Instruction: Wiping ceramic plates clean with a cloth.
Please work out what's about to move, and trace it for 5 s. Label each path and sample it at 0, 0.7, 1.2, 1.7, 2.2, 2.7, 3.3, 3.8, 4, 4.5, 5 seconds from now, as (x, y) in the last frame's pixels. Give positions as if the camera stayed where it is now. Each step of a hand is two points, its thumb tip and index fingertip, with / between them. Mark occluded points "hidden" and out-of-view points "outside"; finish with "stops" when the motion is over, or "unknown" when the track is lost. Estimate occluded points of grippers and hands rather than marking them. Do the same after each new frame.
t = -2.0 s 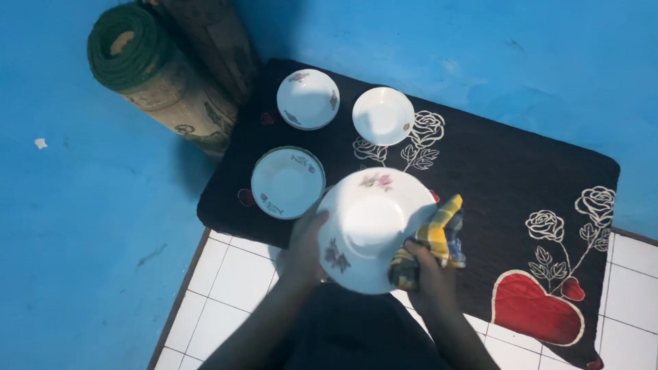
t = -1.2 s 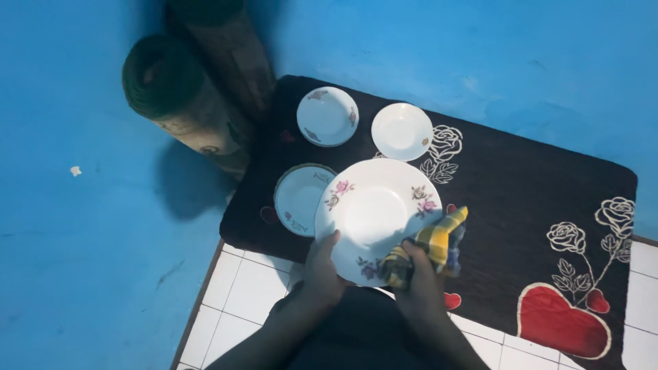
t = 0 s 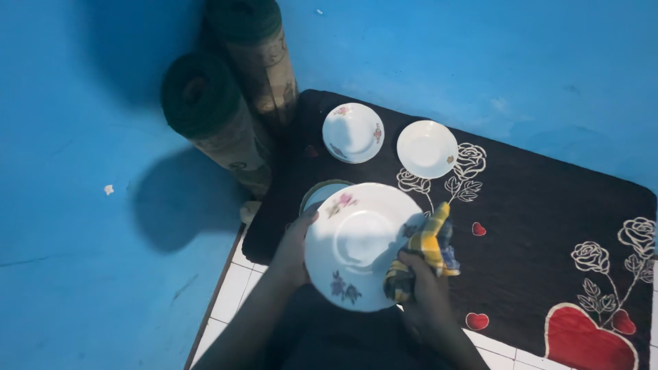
large white floral plate: (366, 246) (353, 220) (332, 244) (338, 230) (344, 253) (386, 243) (423, 240) (418, 266) (416, 261) (431, 238) (413, 258)
yellow and blue checked cloth: (426, 252) (401, 249) (389, 258) (392, 251) (411, 259) (448, 256) (480, 278) (481, 261) (483, 258) (489, 271) (478, 254)
left hand: (312, 213)/(337, 207) (305, 231)/(320, 219) (292, 228)/(308, 226) (302, 249)/(308, 230) (304, 243)/(324, 236) (341, 246)/(349, 230) (379, 240)/(390, 212) (370, 236)/(385, 216) (384, 232)/(385, 220) (393, 251)/(378, 226) (374, 232)/(382, 216)
right hand: (405, 255)/(408, 243) (381, 245)/(382, 239) (364, 259)/(369, 248) (373, 252)/(375, 238) (383, 266)/(389, 246) (425, 259)/(428, 246) (454, 271)/(463, 236) (465, 268)/(464, 255) (464, 266)/(456, 252) (469, 265)/(452, 257) (455, 262)/(449, 249)

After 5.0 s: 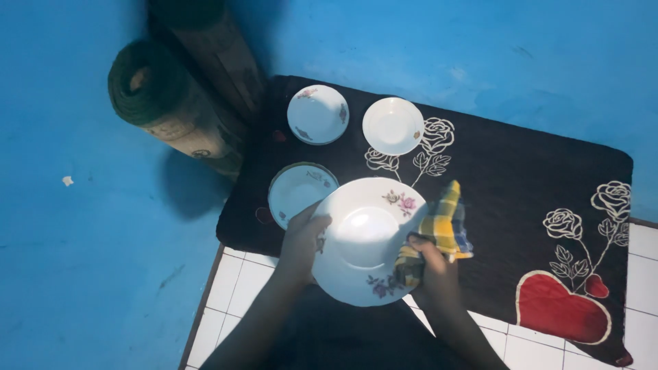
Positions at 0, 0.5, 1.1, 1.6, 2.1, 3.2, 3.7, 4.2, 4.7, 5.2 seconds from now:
large white floral plate: (370, 241) (358, 214) (348, 220) (344, 196) (347, 214) (356, 209) (361, 202) (368, 223) (386, 225) (390, 247)
yellow and blue checked cloth: (436, 232) (417, 230) (415, 214) (403, 210) (414, 211) (422, 209) (419, 220) (432, 225) (445, 237) (457, 235)
left hand: (327, 217)/(338, 202) (315, 228)/(306, 201) (302, 206)/(322, 187) (299, 207)/(313, 190) (303, 198)/(316, 196) (309, 191)/(325, 180) (309, 201)/(317, 187) (322, 208)/(336, 200) (337, 220)/(348, 208) (351, 217)/(362, 215)
right hand: (412, 242)/(409, 230) (395, 231)/(391, 228) (392, 221)/(393, 202) (381, 213)/(384, 204) (387, 213)/(394, 202) (395, 214)/(397, 191) (397, 219)/(396, 214) (407, 233)/(409, 222) (422, 241)/(433, 210) (435, 244)/(433, 230)

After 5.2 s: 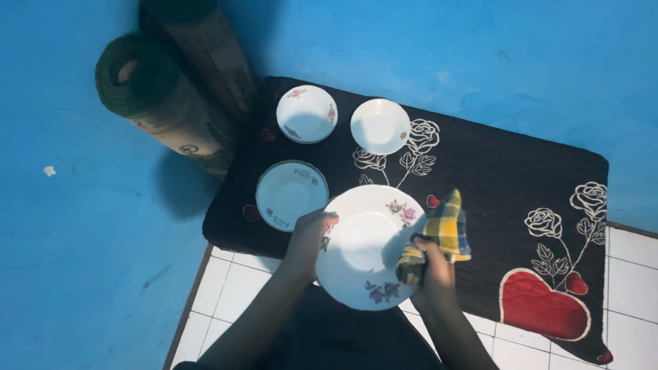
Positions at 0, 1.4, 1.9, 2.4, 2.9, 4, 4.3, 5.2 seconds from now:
large white floral plate: (372, 247) (372, 214) (346, 231) (338, 195) (331, 212) (325, 216) (324, 190) (319, 192)
yellow and blue checked cloth: (438, 235) (430, 231) (409, 219) (396, 217) (394, 206) (350, 257) (378, 255) (311, 217)
left hand: (334, 216)/(346, 215) (337, 228)/(329, 211) (304, 202)/(324, 202) (320, 229)/(307, 208) (292, 190)/(305, 185) (280, 180)/(317, 189) (273, 177)/(301, 175) (279, 198)/(304, 197)
right hand: (416, 244)/(415, 230) (411, 232)/(403, 225) (390, 229)/(386, 217) (368, 220)/(370, 206) (371, 214)/(379, 200) (356, 240)/(360, 222) (372, 235)/(377, 221) (307, 267)/(297, 225)

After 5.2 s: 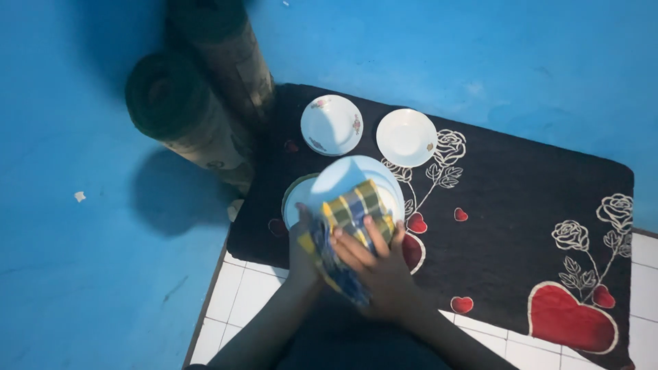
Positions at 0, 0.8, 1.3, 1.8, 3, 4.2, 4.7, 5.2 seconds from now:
large white floral plate: (356, 208) (361, 230) (348, 265) (358, 267) (371, 219) (359, 188) (377, 208) (355, 193)
yellow and blue checked cloth: (347, 232) (354, 237) (414, 250) (353, 241) (363, 218) (400, 208) (376, 200) (405, 197)
left hand: (317, 214)/(338, 211) (307, 229)/(334, 226) (308, 276)/(318, 237) (315, 249)/(339, 239) (329, 222)/(342, 211) (296, 185)/(323, 177) (331, 199)/(361, 206) (317, 191)/(316, 172)
right hand: (344, 283)/(335, 242) (339, 283)/(341, 240) (385, 277)/(404, 234) (347, 290)/(343, 244) (357, 261)/(350, 225) (379, 249)/(397, 213) (360, 240)/(365, 193) (385, 225)/(403, 178)

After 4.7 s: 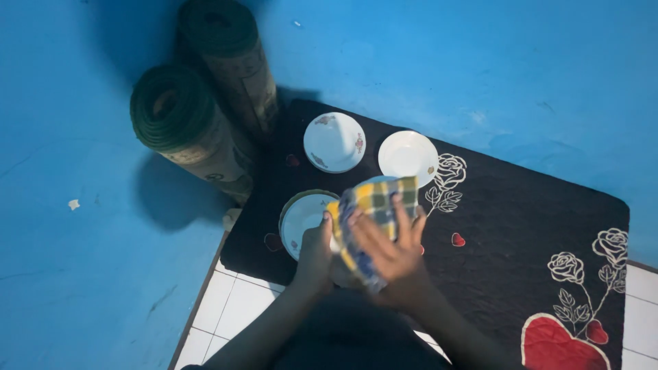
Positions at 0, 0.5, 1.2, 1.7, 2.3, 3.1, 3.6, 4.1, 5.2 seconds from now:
large white floral plate: (370, 228) (349, 213) (359, 226) (360, 215) (356, 221) (370, 241) (384, 260) (390, 271) (383, 238)
yellow and blue checked cloth: (370, 222) (399, 219) (391, 204) (362, 246) (351, 242) (369, 249) (444, 253) (395, 244) (381, 244)
left hand: (325, 216)/(354, 224) (311, 209)/(311, 189) (308, 207)/(339, 199) (302, 216)/(332, 210) (339, 237)/(325, 214) (331, 244)/(350, 234) (321, 247)/(356, 237) (354, 249)/(374, 237) (331, 240)/(352, 227)
right hand: (352, 260)/(360, 215) (378, 246)/(398, 200) (387, 217)/(388, 185) (345, 275)/(345, 245) (333, 283)/(334, 245) (357, 293)/(358, 251) (415, 280)/(439, 233) (388, 294)/(386, 244) (366, 289)/(365, 242)

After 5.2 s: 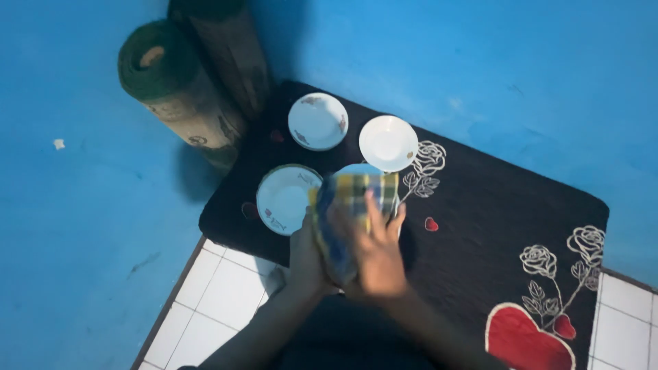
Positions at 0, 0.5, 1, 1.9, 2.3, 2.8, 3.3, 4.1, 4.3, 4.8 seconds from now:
large white floral plate: (358, 218) (346, 226) (325, 203) (303, 184) (311, 191) (316, 213) (300, 179) (305, 192) (301, 185) (314, 201)
yellow and blue checked cloth: (352, 218) (398, 215) (320, 230) (309, 205) (382, 183) (307, 172) (350, 206) (363, 182) (355, 211) (323, 166)
left hand: (306, 215)/(329, 206) (290, 211)/(319, 207) (268, 201)/(303, 201) (253, 181)/(283, 173) (278, 197)/(277, 174) (278, 192)/(307, 184) (236, 173)/(269, 166) (252, 179)/(280, 172) (242, 178)/(273, 170) (269, 187)/(303, 178)
right hand: (335, 261)/(335, 214) (388, 238)/(396, 207) (317, 277)/(308, 238) (296, 243)/(301, 203) (362, 208)/(379, 176) (298, 221)/(296, 174) (325, 234)/(346, 195) (354, 202)/(355, 180) (337, 229)/(354, 200) (309, 196)/(306, 161)

